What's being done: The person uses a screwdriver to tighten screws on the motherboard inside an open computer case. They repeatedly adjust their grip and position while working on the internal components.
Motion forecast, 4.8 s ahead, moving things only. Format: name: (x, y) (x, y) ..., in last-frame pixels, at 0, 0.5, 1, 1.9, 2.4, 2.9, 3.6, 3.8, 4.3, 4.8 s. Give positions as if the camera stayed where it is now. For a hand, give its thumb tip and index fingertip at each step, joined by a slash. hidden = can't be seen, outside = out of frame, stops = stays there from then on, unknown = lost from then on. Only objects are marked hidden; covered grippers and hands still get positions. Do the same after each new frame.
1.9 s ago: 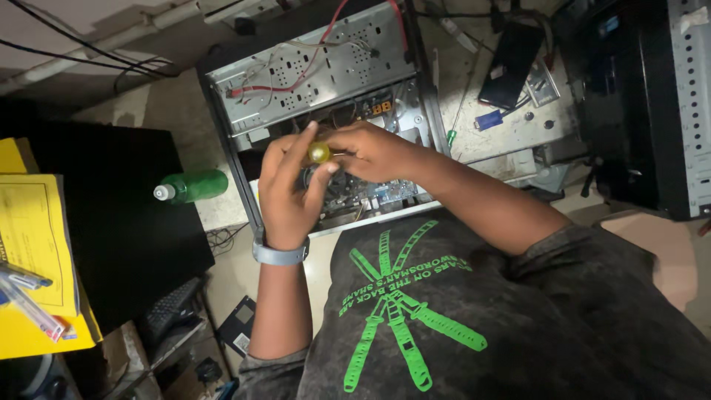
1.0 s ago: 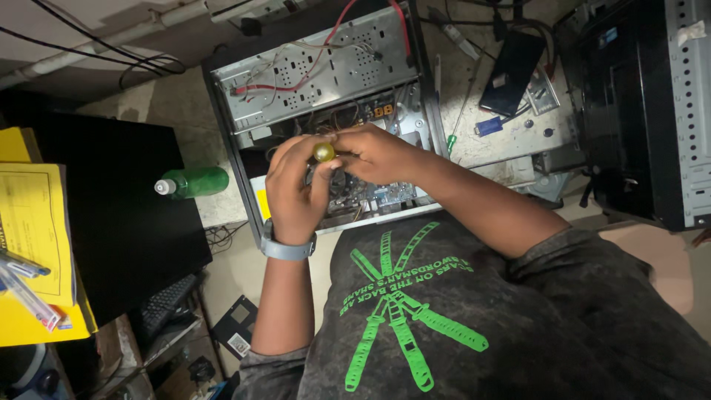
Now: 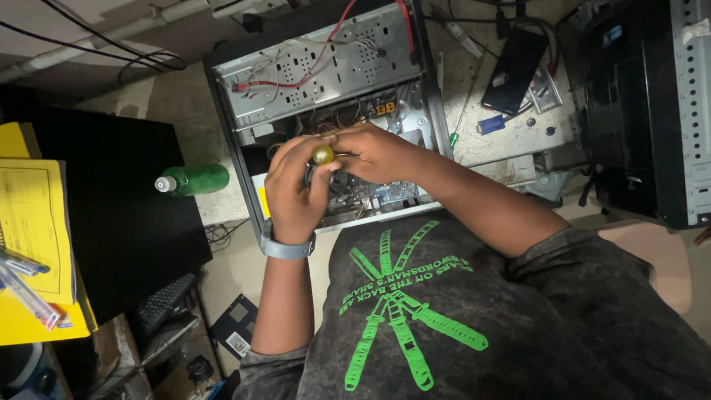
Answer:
yellow-handled screwdriver: (322, 154) (329, 159) (332, 158) (307, 166) (326, 180) (305, 168) (331, 176) (326, 161) (320, 167) (314, 145)
left hand: (338, 159)/(324, 141) (341, 167)/(326, 147) (348, 164)/(323, 153) (328, 151)/(297, 160) (337, 184)/(344, 160) (331, 156)/(304, 154) (340, 188)/(348, 155) (340, 169)/(337, 147) (355, 166)/(334, 153) (333, 152)/(313, 129)
right hand: (329, 167)/(317, 152) (332, 173)/(322, 158) (320, 182)/(318, 171) (308, 182)/(301, 160) (328, 198)/(313, 184) (315, 188)/(312, 164) (339, 190)/(316, 182) (321, 184)/(314, 168) (314, 187)/(307, 173) (321, 162)/(309, 142)

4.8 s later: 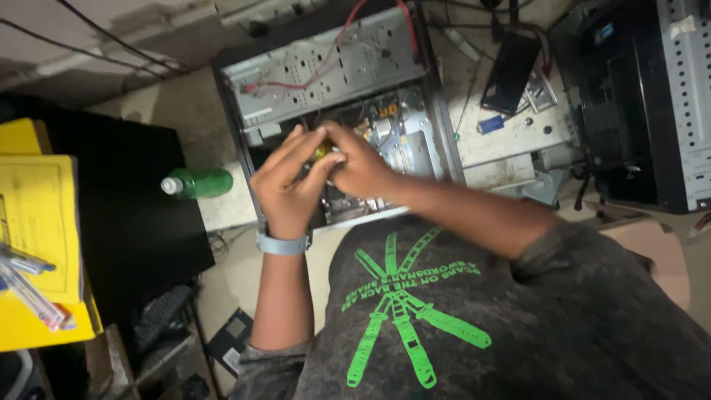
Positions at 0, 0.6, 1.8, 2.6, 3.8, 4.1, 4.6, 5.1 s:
yellow-handled screwdriver: (320, 151) (333, 168) (348, 166) (327, 167) (319, 171) (334, 176) (319, 165) (329, 160)
left hand: (339, 156)/(321, 134) (347, 170)/(352, 148) (378, 159)/(349, 157) (351, 164)/(346, 136) (336, 161)/(324, 136) (357, 175)/(350, 147) (340, 160)/(317, 149) (337, 175)/(333, 142)
right hand: (325, 170)/(314, 150) (328, 190)/(314, 171) (325, 193)/(328, 165) (312, 190)/(307, 152) (320, 182)/(312, 165) (322, 188)/(316, 168) (317, 182)/(310, 155) (335, 186)/(315, 165)

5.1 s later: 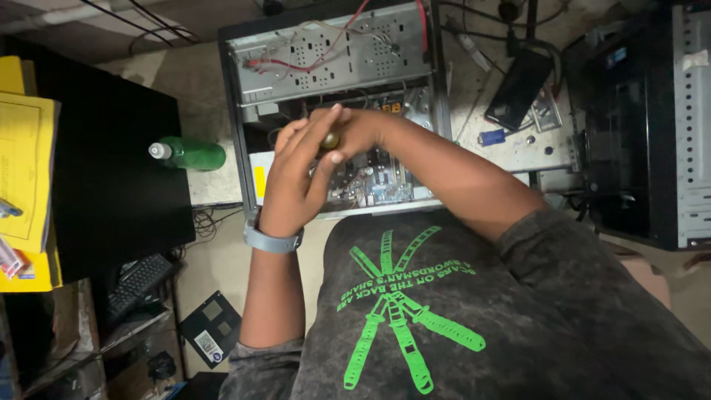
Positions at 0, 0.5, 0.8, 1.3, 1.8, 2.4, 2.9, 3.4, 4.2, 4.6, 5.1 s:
yellow-handled screwdriver: (330, 140) (313, 137) (322, 140) (304, 139) (331, 143) (327, 137) (332, 138) (328, 136) (340, 141) (330, 144) (323, 131)
left hand: (337, 154)/(337, 119) (338, 135)/(310, 127) (343, 145)/(327, 116) (328, 132)/(296, 136) (343, 151)/(344, 116) (329, 142)/(337, 117) (330, 144)/(343, 115) (328, 141)/(337, 117) (365, 145)/(334, 131) (348, 143)/(345, 117) (329, 139)/(327, 114)
right hand: (333, 170)/(316, 145) (315, 169)/(314, 134) (315, 162)/(312, 147) (319, 171)/(311, 136) (325, 166)/(313, 144) (320, 151)/(320, 148) (323, 153)/(317, 144) (322, 152)/(321, 140) (327, 163)/(327, 150) (325, 165)/(312, 142) (321, 147)/(315, 136)

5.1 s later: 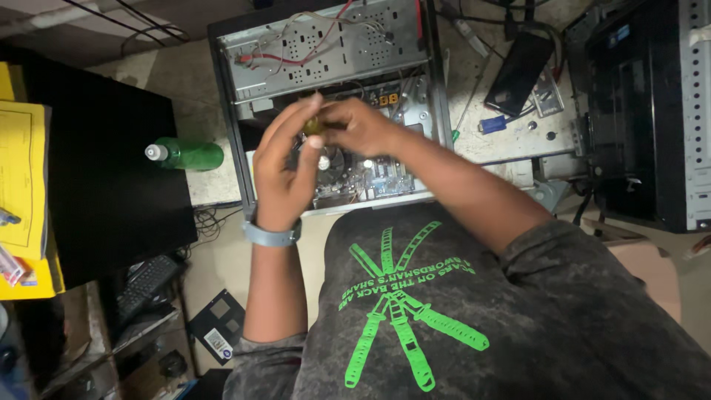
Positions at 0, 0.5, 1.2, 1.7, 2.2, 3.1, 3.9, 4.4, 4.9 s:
yellow-handled screwdriver: (313, 128) (293, 132) (308, 135) (316, 144) (324, 143) (377, 109) (357, 128) (354, 125) (367, 123)
left hand: (319, 136)/(314, 111) (318, 126)/(286, 120) (333, 137)/(303, 127) (327, 142)/(333, 124) (351, 124)/(348, 121) (385, 114)/(389, 95) (374, 133)/(376, 110) (368, 137)/(361, 112) (368, 134)/(366, 113)
right hand: (313, 144)/(307, 133) (304, 168)/(293, 135) (318, 174)/(308, 136) (315, 167)/(298, 145) (305, 159)/(302, 138) (389, 118)/(405, 66) (371, 139)/(359, 113) (341, 140)/(365, 119) (342, 129)/(372, 121)

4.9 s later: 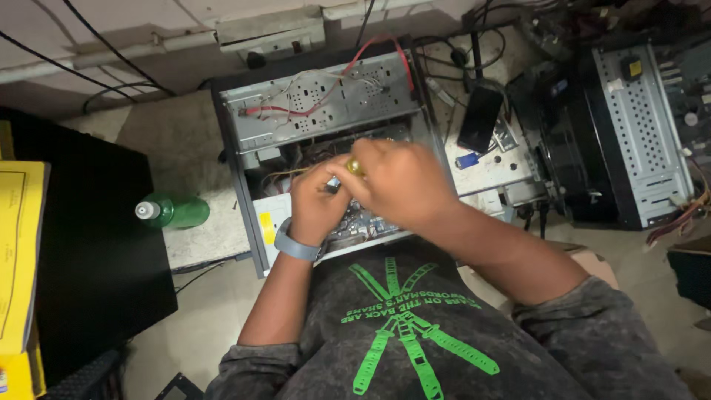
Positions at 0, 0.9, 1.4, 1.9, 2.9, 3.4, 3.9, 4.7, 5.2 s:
yellow-handled screwdriver: (354, 167) (306, 178) (301, 183) (303, 183) (302, 178) (327, 176) (343, 167) (299, 192) (254, 249)
left hand: (353, 177)/(350, 158) (327, 173)/(327, 170) (325, 175)/(323, 173) (328, 176)/(325, 173) (323, 175)/(323, 171) (347, 178)/(340, 164) (346, 179)/(334, 170) (309, 193)/(304, 184) (219, 256)/(220, 246)
right hand: (334, 173)/(361, 164) (452, 114)/(486, 88) (464, 111)/(489, 83) (460, 114)/(486, 82) (343, 176)/(339, 147) (305, 187)/(322, 180) (326, 178)/(329, 160) (361, 149)/(352, 131) (342, 214)/(315, 180)

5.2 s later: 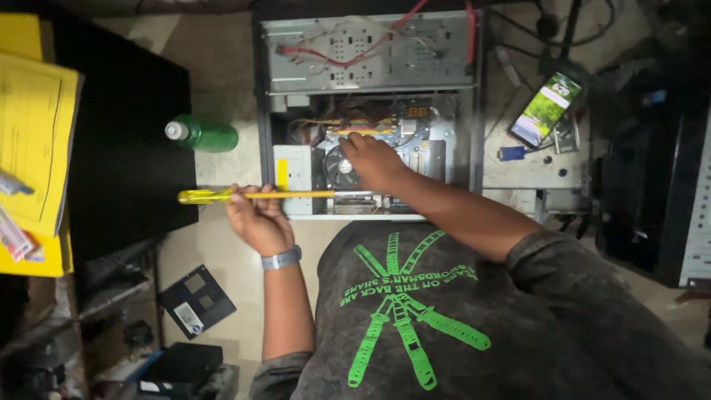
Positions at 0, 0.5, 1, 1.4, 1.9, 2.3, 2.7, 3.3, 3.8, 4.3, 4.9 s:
yellow-handled screwdriver: (267, 196) (276, 186) (276, 187) (244, 191) (349, 169) (355, 174) (354, 173) (357, 184) (346, 192) stops
left hand: (231, 195)/(234, 185) (241, 195)/(245, 186) (246, 192)/(246, 184) (268, 188)/(245, 170) (345, 186)/(342, 162) (349, 189)/(349, 162) (347, 193)/(353, 162) (344, 196)/(354, 168) (347, 198)/(349, 174) stops
right hand: (361, 180)/(341, 139) (355, 190)/(346, 143) (369, 192)/(353, 137) (386, 172)/(376, 160) (326, 194)/(315, 155) (330, 200)/(331, 169) (331, 199)/(336, 168) (327, 206)/(337, 175) (321, 217)/(329, 182) stops

